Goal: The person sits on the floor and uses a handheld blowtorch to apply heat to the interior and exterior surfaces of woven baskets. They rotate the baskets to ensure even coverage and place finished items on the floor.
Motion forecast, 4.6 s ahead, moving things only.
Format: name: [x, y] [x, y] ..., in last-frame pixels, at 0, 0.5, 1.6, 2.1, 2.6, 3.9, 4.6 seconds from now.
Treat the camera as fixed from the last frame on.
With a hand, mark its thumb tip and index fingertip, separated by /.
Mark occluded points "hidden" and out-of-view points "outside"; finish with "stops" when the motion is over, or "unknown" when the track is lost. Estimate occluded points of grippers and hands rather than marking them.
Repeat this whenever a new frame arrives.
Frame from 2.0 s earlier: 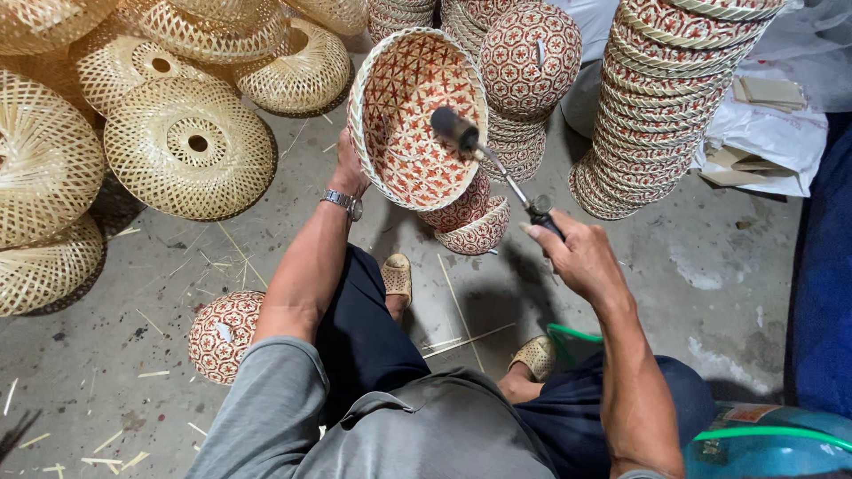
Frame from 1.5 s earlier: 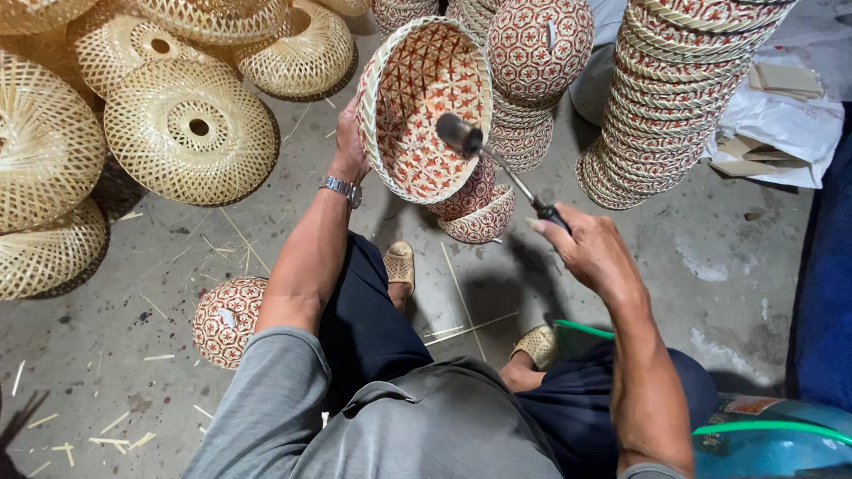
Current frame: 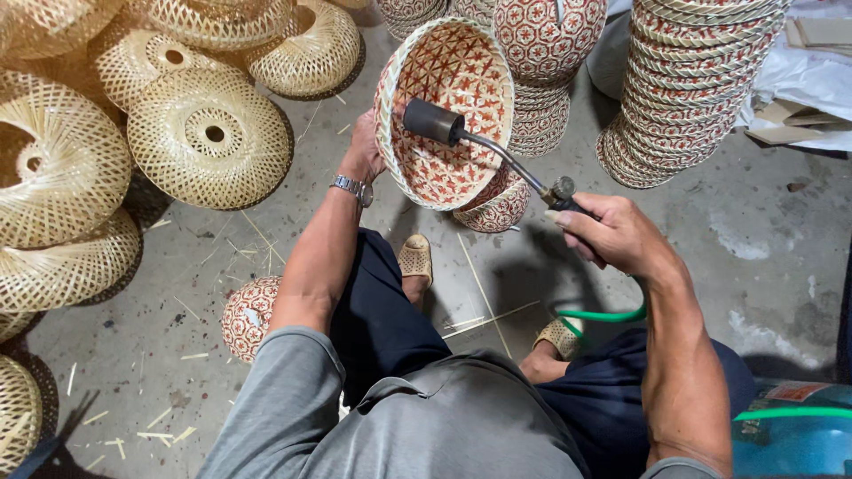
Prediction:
gas blowtorch with green hose: [499, 152] [516, 118] [510, 161] [535, 171] [523, 180] [517, 190] [540, 195]
red patterned woven basket with loop: [443, 113] [437, 111] [423, 98] [428, 101] [422, 132] [443, 141] [427, 156]
left hand: [391, 102]/[404, 97] [386, 111]/[404, 101] [364, 95]/[375, 95] [366, 85]/[371, 98] [411, 112]/[404, 107] [412, 129]/[404, 110] [412, 129]/[409, 120]
right hand: [559, 216]/[571, 239] [550, 199]/[553, 212] [550, 218]/[560, 229] [569, 242]/[574, 262] [552, 239]/[560, 260] [550, 243]/[561, 266] [569, 251]/[577, 273]

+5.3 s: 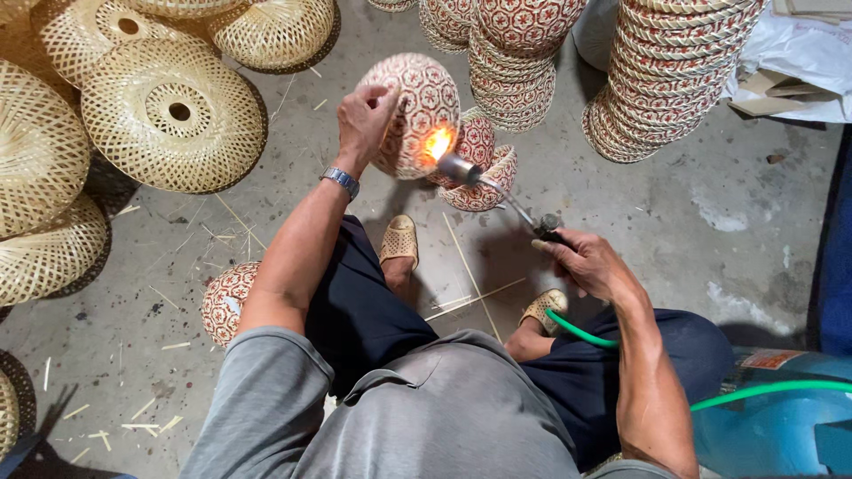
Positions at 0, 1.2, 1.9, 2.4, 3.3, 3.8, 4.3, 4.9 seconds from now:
gas blowtorch with green hose: [506, 198] [498, 162] [555, 145] [571, 136] [509, 135] [519, 128] [574, 132] [523, 136]
red patterned woven basket with loop: [410, 116] [419, 129] [410, 141] [407, 155] [405, 84] [359, 119] [201, 229] [223, 313]
left hand: [391, 94]/[385, 91] [391, 104]/[391, 97] [349, 84]/[358, 77] [357, 94]/[367, 84] [350, 80]/[349, 82] [316, 70]/[311, 66] [149, 198]/[145, 216] [208, 299]/[197, 305]
right hand: [545, 245]/[540, 251] [537, 214]/[552, 235] [609, 206]/[618, 231] [633, 193]/[637, 217] [555, 195]/[567, 217] [558, 188]/[565, 208] [601, 190]/[609, 209] [559, 197]/[567, 213]

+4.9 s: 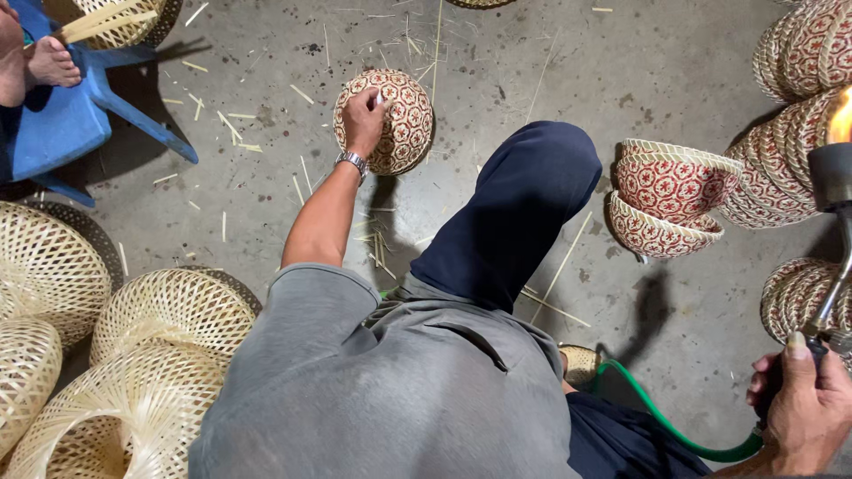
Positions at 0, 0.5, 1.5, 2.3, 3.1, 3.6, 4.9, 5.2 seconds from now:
gas blowtorch with green hose: [841, 266] outside outside outside outside outside outside [842, 219]
red patterned woven basket with loop: [662, 232] [662, 232] [685, 237] [643, 265] [769, 289] [767, 254] [720, 131] [733, 132]
red patterned woven basket: [670, 186] [670, 186] [727, 194] [786, 270] stops
red patterned woven basket: [683, 156] [683, 156] [726, 165] [755, 200] stops
left hand: [389, 101]/[377, 96] [453, 92]/[439, 62] [641, 243]/[671, 215] [624, 289]/[628, 287] [667, 340]/[730, 315] [685, 267]/[688, 245] [662, 104]/[698, 55] [674, 101]/[694, 75]
right hand: [797, 346]/[780, 361] [816, 363]/[789, 380] [801, 389]/[787, 396] [817, 387]/[803, 392] [839, 358]/[843, 373] [841, 342]/[833, 357] [803, 312]/[790, 321] [786, 307]/[783, 316]

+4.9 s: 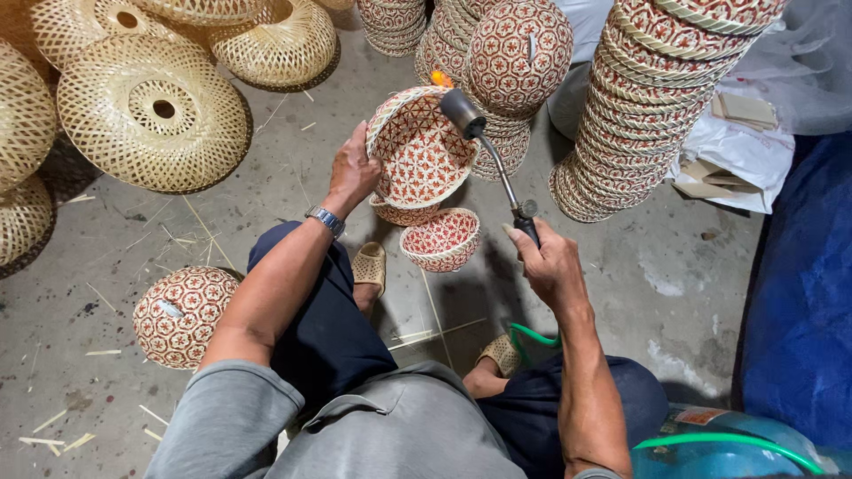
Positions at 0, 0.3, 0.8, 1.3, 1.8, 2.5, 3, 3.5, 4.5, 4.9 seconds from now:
gas blowtorch with green hose: [498, 165] [475, 169] [492, 159] [520, 165] [518, 171] [496, 193] [487, 194] [525, 159] [552, 127] [549, 129]
red patterned woven basket with loop: [422, 146] [424, 144] [418, 140] [416, 130] [408, 111] [395, 90] [403, 90] [386, 88] [475, 233] [461, 216]
left hand: [374, 157]/[364, 119] [372, 154]/[369, 132] [365, 148]/[369, 131] [364, 144]/[366, 123] [356, 138]/[362, 123] [353, 126]/[352, 110] [363, 128]/[353, 112] [386, 159]/[368, 147] [406, 219]/[394, 172] [409, 186]/[416, 179]
right hand: [510, 231]/[516, 239] [499, 236]/[508, 240] [514, 224]/[522, 229] [531, 225]/[541, 238] [533, 230]/[544, 242] [518, 245]/[530, 257] [507, 251]/[516, 265] [522, 237]/[529, 255] [541, 214]/[560, 209] [546, 211]/[558, 210]

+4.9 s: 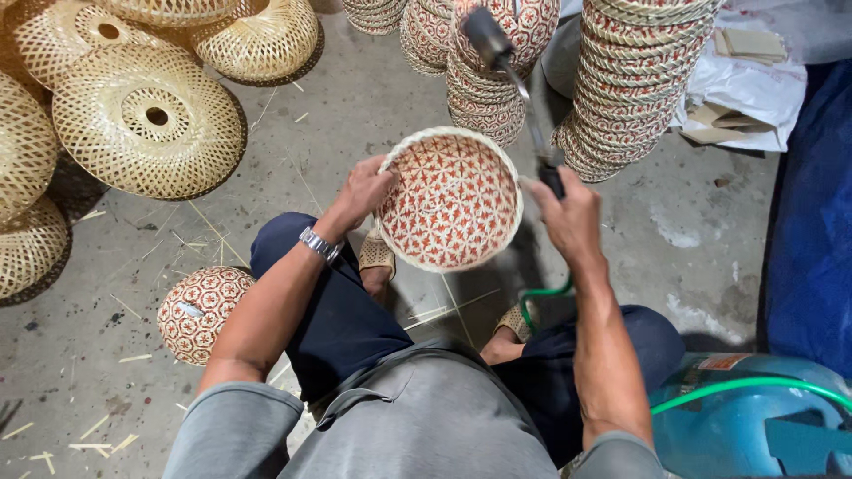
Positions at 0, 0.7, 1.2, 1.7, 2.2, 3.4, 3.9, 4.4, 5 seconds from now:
gas blowtorch with green hose: [523, 98] [505, 153] [501, 148] [506, 154] [499, 164] [454, 186] [432, 180] [471, 158] [484, 143]
red patterned woven basket with loop: [447, 198] [411, 142] [404, 137] [391, 117] [375, 97] [391, 96] [402, 104] [396, 106] [400, 113]
left hand: [392, 173]/[399, 166] [364, 137]/[363, 123] [351, 133]/[351, 124] [336, 127]/[338, 117] [322, 122]/[324, 114] [329, 131]/[323, 114] [334, 134]/[331, 115] [337, 133]/[332, 121] [343, 134]/[343, 128]
right hand: [529, 182]/[541, 181] [524, 219]/[538, 219] [528, 217]/[540, 218] [528, 218]/[545, 219] [524, 227]/[537, 226] [490, 237]/[501, 240] [472, 233]/[484, 241] [489, 224]/[498, 223] [494, 211]/[505, 212]

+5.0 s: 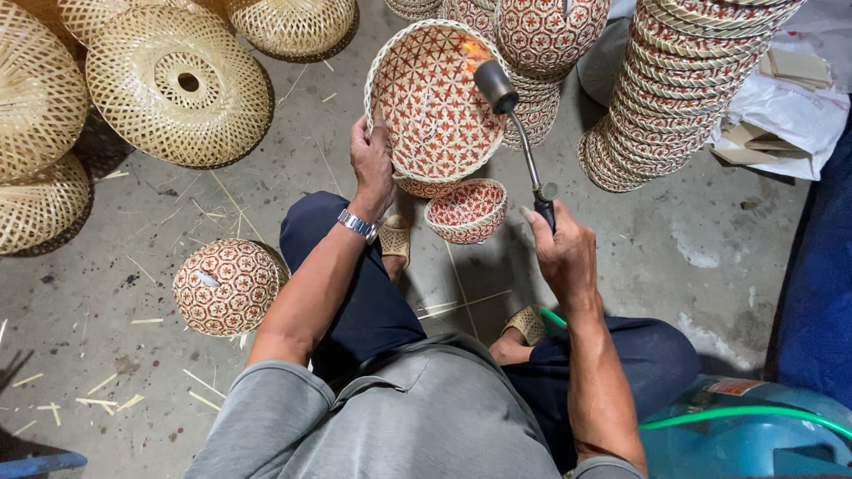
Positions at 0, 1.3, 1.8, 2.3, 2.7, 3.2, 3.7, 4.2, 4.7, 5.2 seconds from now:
gas blowtorch with green hose: [524, 141] [466, 181] [460, 164] [506, 146] [551, 155] [579, 161] [513, 169] [547, 157] [518, 173] [540, 164]
red patterned woven basket with loop: [437, 101] [445, 110] [449, 108] [459, 141] [479, 211] [409, 117] [424, 110] [414, 114] [396, 91] [396, 101]
left hand: [378, 117]/[377, 112] [381, 123]/[384, 112] [382, 123]/[383, 108] [409, 156]/[387, 122] [439, 242]/[439, 223] [411, 149]/[416, 142] [387, 90]/[398, 97] [354, 74]/[364, 93] [316, 64]/[340, 69] [316, 68]/[345, 69]
right hand: [528, 212]/[538, 215] [498, 232]/[507, 228] [496, 225]/[505, 228] [522, 213]/[528, 220] [562, 229]/[564, 246] [576, 234]/[574, 245] [550, 236]/[554, 256] [574, 228]/[578, 253] [567, 240]/[570, 264] [576, 234]/[576, 257]

